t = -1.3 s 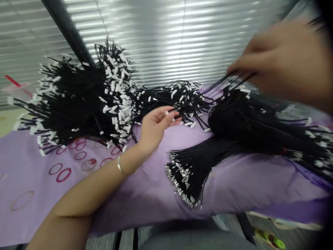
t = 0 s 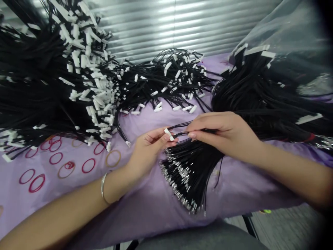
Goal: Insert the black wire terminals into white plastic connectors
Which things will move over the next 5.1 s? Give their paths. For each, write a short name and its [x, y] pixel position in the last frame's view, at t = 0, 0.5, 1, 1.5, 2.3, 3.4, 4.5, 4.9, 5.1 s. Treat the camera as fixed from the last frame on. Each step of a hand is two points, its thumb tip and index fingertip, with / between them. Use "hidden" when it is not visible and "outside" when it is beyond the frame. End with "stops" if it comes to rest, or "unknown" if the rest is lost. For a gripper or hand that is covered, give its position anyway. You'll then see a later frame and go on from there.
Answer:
white plastic connector: [169, 134] [169, 134] [169, 136] [169, 137] [170, 138] [171, 139] stops
small bunch of black wires with metal terminals: [182, 128] [179, 131] [181, 130] [180, 130] [181, 130] [181, 131] [179, 133] stops
left hand: [174, 136]/[174, 131] [174, 136]/[175, 129] [172, 135]/[175, 133] [173, 136]/[175, 134] [173, 137]/[176, 135] [175, 137]/[177, 135] [176, 138]/[179, 137] stops
right hand: [188, 135]/[185, 138] [183, 138]/[181, 141] [188, 131]/[189, 133] [188, 130]/[187, 131] [189, 131]/[187, 130] [190, 133]/[186, 133] [185, 136]/[183, 136] [183, 137]/[181, 135] [182, 137]/[180, 135]

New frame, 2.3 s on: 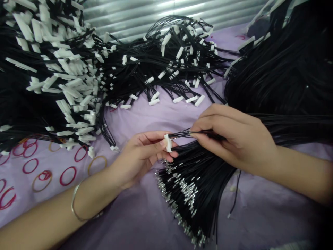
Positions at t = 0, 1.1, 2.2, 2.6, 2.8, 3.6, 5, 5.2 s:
small bunch of black wires with metal terminals: [183, 133] [184, 135] [182, 137] [180, 137] [179, 138] [189, 126] [192, 134] [186, 138]
left hand: [173, 142]/[177, 139] [175, 143]/[179, 140] [177, 144]/[181, 142] [178, 144]/[183, 143] [178, 146]/[181, 144] [173, 138]/[174, 134] [181, 144]/[180, 141] [181, 147]/[182, 143]
right hand: [196, 134]/[192, 133] [197, 138]/[192, 138] [190, 142]/[187, 141] [187, 143]/[184, 139] [186, 143]/[183, 139] [197, 146]/[182, 136] [209, 141]/[204, 143] [200, 143]/[195, 145]

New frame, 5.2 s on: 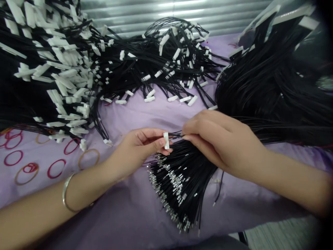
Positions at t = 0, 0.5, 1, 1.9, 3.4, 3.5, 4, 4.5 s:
white plastic connector: [166, 140] [165, 141] [166, 142] [166, 143] [167, 145] [167, 145] [166, 138] [156, 126]
small bunch of black wires with metal terminals: [177, 134] [177, 135] [176, 136] [173, 138] [173, 139] [173, 140] [180, 129] [177, 122]
left hand: [173, 142]/[174, 139] [170, 141]/[173, 139] [172, 142]/[173, 141] [171, 142]/[173, 141] [172, 145]/[175, 143] [173, 146]/[176, 144] [169, 138]/[172, 137] [161, 125]/[163, 126]
right hand: [189, 137]/[185, 140] [186, 138]/[183, 141] [187, 142]/[181, 141] [178, 140]/[178, 138] [180, 140]/[177, 142] [179, 139]/[177, 144] [185, 142]/[179, 139] [175, 150]/[174, 151]

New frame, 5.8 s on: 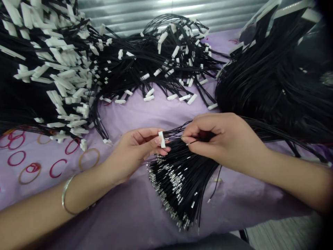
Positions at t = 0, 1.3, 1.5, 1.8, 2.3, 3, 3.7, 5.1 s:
left hand: [168, 139]/[170, 135] [168, 138]/[169, 134] [169, 139]/[168, 134] [169, 138]/[170, 135] [169, 139]/[170, 135] [167, 139]/[169, 138] [167, 140]/[169, 137] [170, 143]/[171, 142]
right hand: [190, 142]/[193, 147] [188, 140]/[189, 146] [187, 141]/[188, 146] [188, 141]/[188, 146] [186, 138]/[184, 144] [189, 138]/[186, 145] [189, 138]/[186, 146] [172, 142]/[172, 147]

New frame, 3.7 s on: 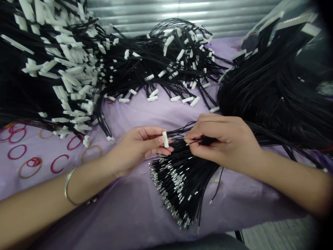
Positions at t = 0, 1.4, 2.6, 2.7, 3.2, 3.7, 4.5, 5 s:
left hand: [171, 139]/[172, 137] [173, 142]/[174, 142] [169, 134]/[171, 131] [168, 133]/[170, 130] [169, 135]/[171, 132] [171, 137]/[174, 132] [173, 138]/[174, 134] [171, 137]/[171, 134]
right hand: [192, 139]/[189, 145] [175, 142]/[175, 146] [179, 153]/[178, 146] [177, 157]/[176, 151] [185, 139]/[181, 143] [187, 139]/[187, 147] [191, 143]/[195, 150] [187, 144]/[187, 149]

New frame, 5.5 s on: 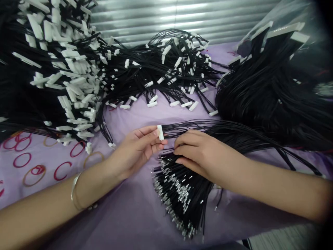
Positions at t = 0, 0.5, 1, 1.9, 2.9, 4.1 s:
white plastic connector: [160, 133] [162, 136] [164, 138] [166, 141] stops
small bunch of black wires with metal terminals: [176, 128] [177, 131] [177, 132] [176, 136] [175, 137] [171, 139]
left hand: [164, 132]/[164, 131] [167, 135]/[169, 136] [170, 139]/[171, 138] [171, 141]/[172, 139] [172, 143]/[171, 140] [172, 144]/[172, 141]
right hand: [176, 159]/[175, 159] [183, 150]/[179, 154] [186, 143]/[178, 147] [186, 145]/[180, 146] [186, 146]/[180, 147] [178, 145]/[175, 144]

